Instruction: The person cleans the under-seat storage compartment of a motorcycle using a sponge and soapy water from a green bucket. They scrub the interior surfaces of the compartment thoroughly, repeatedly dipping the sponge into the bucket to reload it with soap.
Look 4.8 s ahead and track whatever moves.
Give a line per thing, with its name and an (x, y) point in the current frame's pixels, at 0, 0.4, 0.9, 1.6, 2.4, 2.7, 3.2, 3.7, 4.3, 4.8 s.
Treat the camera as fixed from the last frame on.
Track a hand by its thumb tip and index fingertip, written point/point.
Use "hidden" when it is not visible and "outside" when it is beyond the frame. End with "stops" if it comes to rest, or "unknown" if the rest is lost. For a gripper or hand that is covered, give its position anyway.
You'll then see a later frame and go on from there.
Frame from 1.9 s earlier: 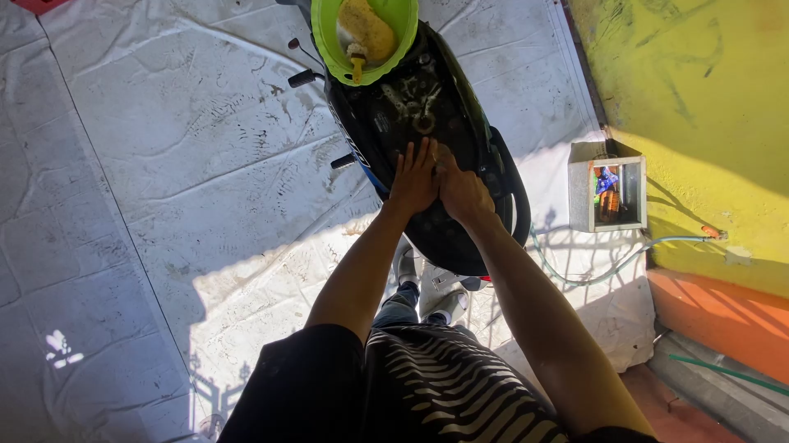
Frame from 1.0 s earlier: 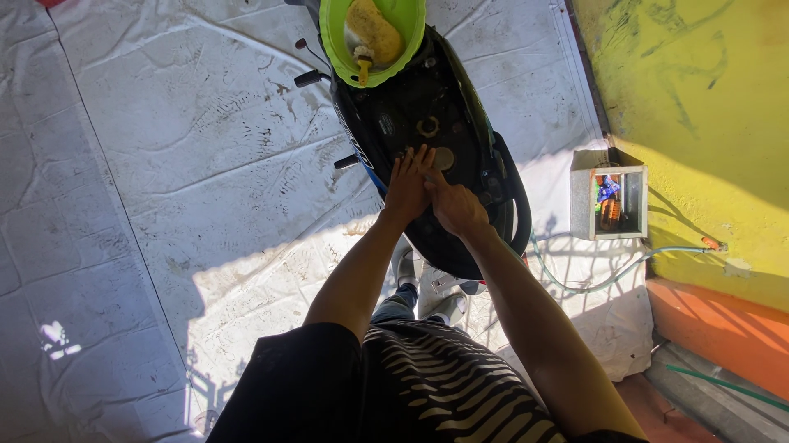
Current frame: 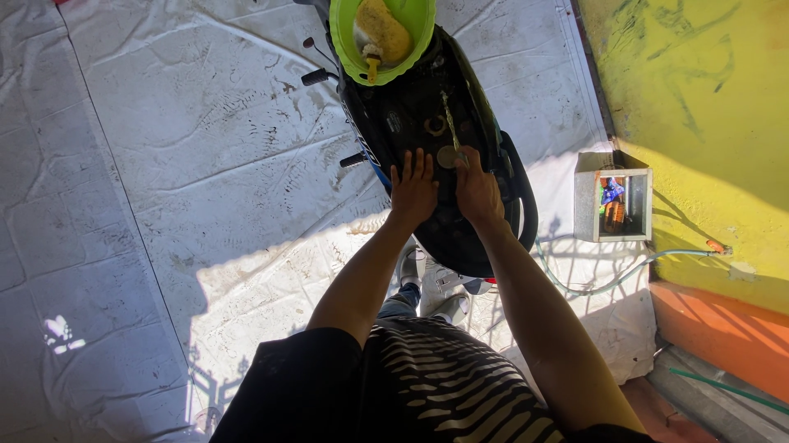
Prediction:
light green garden hose: (552, 277) (553, 278) (557, 275) (540, 269) (540, 272) (564, 292) (547, 277) (544, 276) stops
left hand: (435, 184)/(428, 156) (437, 182)/(430, 154) (438, 180)/(432, 148) (408, 175)/(389, 146) (411, 183)/(395, 156) (440, 205)/(429, 188) (451, 211)/(448, 188) (448, 206)/(431, 180) (409, 198)/(396, 168) (408, 198)/(396, 165)
right hand: (459, 163)/(459, 154) (460, 163)/(461, 151) (453, 178)/(453, 169) (436, 206)/(431, 189) (438, 205)/(435, 191) (475, 175)/(477, 173) (470, 195)/(474, 192) (486, 182)/(488, 177) (453, 212)/(447, 205) (461, 194)/(461, 185)

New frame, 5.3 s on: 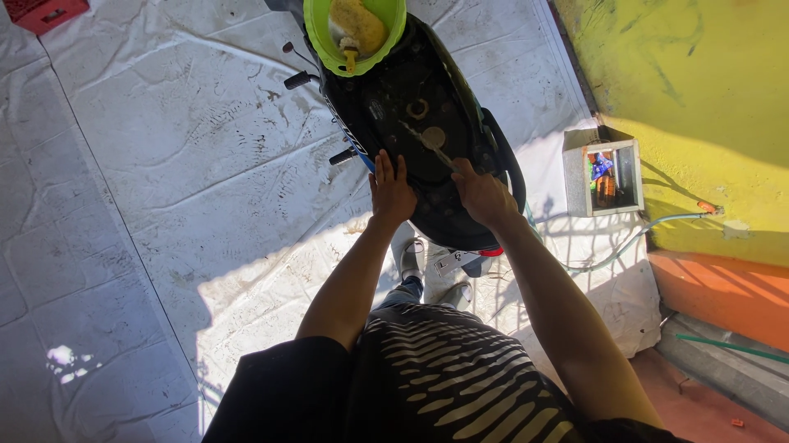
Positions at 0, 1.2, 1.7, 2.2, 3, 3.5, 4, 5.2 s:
light green garden hose: (544, 246) (540, 245) (539, 244) (538, 245) (538, 239) (539, 231) (560, 210) (538, 152)
left hand: (409, 189)/(401, 156) (411, 189)/(420, 156) (411, 189)/(419, 156) (410, 190)/(419, 156) (411, 189)/(420, 154) (415, 189)/(421, 155) (591, 188)/(589, 161) (599, 163)/(599, 146)
right hand: (457, 176)/(458, 168) (453, 174)/(453, 168) (456, 173)/(454, 167) (463, 167)/(463, 162) (462, 172)/(460, 163) (466, 161)/(467, 151) (616, 136)/(608, 127) (623, 125)/(620, 126)

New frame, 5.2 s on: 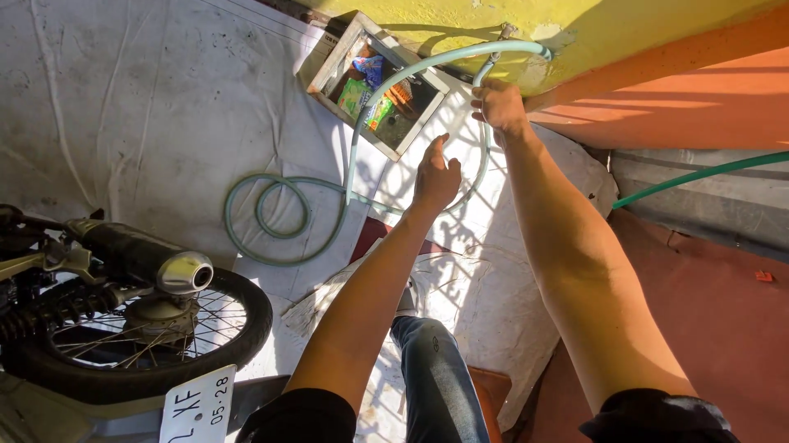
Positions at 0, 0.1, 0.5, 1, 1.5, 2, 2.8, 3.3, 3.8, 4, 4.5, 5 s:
yellow-handled brush: (37, 241) (37, 241) (37, 241) (37, 241) (37, 241) (37, 241) (157, 235) (195, 239) (188, 217) (180, 223) (163, 212) (198, 231)
left hand: (453, 162)/(448, 137) (459, 165)/(452, 138) (493, 172)/(487, 141) (445, 240)/(443, 211) (324, 273)/(327, 240) (262, 303)/(268, 268) (132, 244)/(139, 220) (149, 235)/(144, 207) (162, 212)/(163, 195) (155, 213)/(160, 199) (177, 206)/(178, 194) (171, 209)/(165, 198)
right hand: (475, 88)/(482, 83) (486, 80)/(481, 79) (544, 87)/(540, 79) (435, 218)/(436, 205) (301, 251)/(312, 221) (231, 298)/(235, 273) (146, 268)/(160, 247) (199, 270)/(201, 253) (192, 235)/(199, 227) (175, 233)/(191, 229) (170, 245)/(192, 244) (208, 260)/(224, 254)

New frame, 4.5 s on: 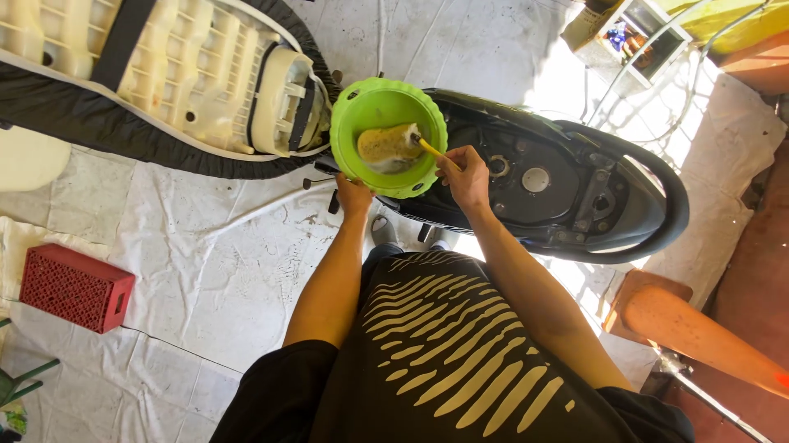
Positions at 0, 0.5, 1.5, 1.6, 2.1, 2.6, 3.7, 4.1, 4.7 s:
yellow-handled brush: (425, 144) (474, 147) (447, 140) (443, 144) (516, 151) (527, 145) (456, 110) (451, 154) (467, 172)
left hand: (358, 180)/(351, 174) (360, 180)/(348, 177) (406, 192)/(417, 187) (409, 193)/(418, 190) (437, 196)/(447, 185) (448, 214)/(445, 184) (421, 189)/(424, 180) (435, 176)/(437, 170) (435, 184)/(435, 177)
right hand: (440, 160)/(446, 161) (474, 157)/(474, 156) (455, 167)/(460, 157) (454, 173)/(451, 166) (516, 160)/(519, 153) (505, 160)/(508, 154) (465, 123)/(458, 120) (461, 162)/(456, 155) (469, 174)/(466, 173)

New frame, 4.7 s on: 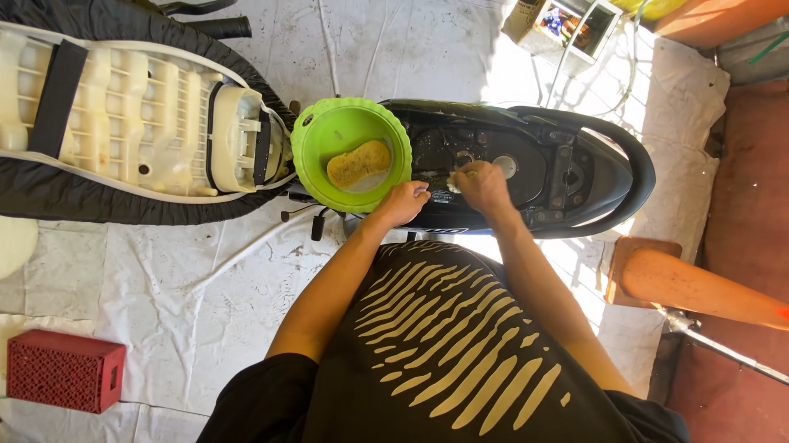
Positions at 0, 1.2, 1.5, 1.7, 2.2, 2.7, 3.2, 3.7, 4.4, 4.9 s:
yellow-handled brush: (460, 181) (443, 196) (503, 191) (476, 194) (488, 181) (450, 162) (383, 187) (389, 185) (464, 141) (481, 144)
left hand: (428, 195)/(426, 187) (422, 196)/(425, 179) (425, 199)/(427, 181) (436, 197)/(438, 178) (438, 198)/(439, 183) (412, 182)/(423, 175) (350, 200)/(350, 185) (359, 195)/(360, 178) (409, 155)/(419, 141) (432, 171)/(444, 161)
right hand: (459, 178)/(456, 178) (440, 198)/(432, 194) (493, 192)/(490, 192) (476, 193)/(469, 191) (487, 181)/(478, 176) (449, 165)/(440, 161) (380, 196)/(380, 189) (394, 185)/(392, 182) (471, 151)/(466, 142) (485, 147)/(484, 147)

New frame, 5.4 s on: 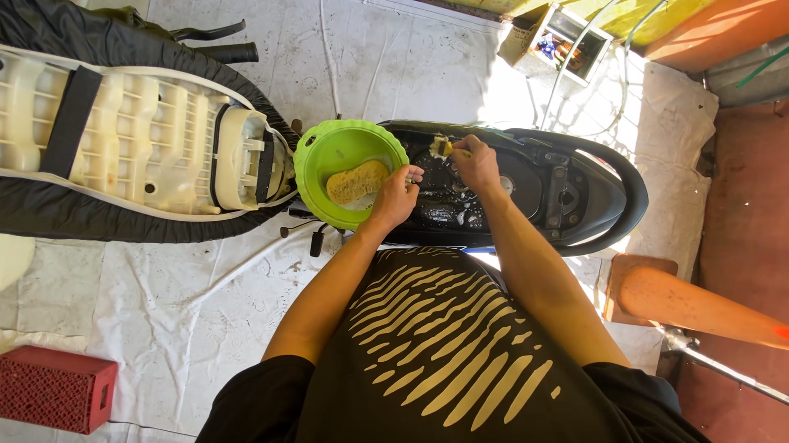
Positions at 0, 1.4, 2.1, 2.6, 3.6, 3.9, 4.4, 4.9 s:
yellow-handled brush: (450, 149) (488, 183) (492, 202) (492, 213) (517, 184) (520, 190) (493, 190) (490, 163)
left hand: (412, 186)/(422, 174) (438, 206)/(447, 195) (437, 212)/(444, 199) (438, 219)/(441, 205) (439, 226)/(439, 213) (441, 227)/(440, 214) (441, 227)/(438, 215) (435, 228)/(436, 214)
right hand: (456, 152)/(454, 148) (496, 182)/(494, 180) (490, 201)/(493, 201) (490, 209)/(494, 212) (514, 190)/(508, 180) (519, 195)/(513, 189) (486, 196)/(477, 192) (493, 158)/(488, 156)

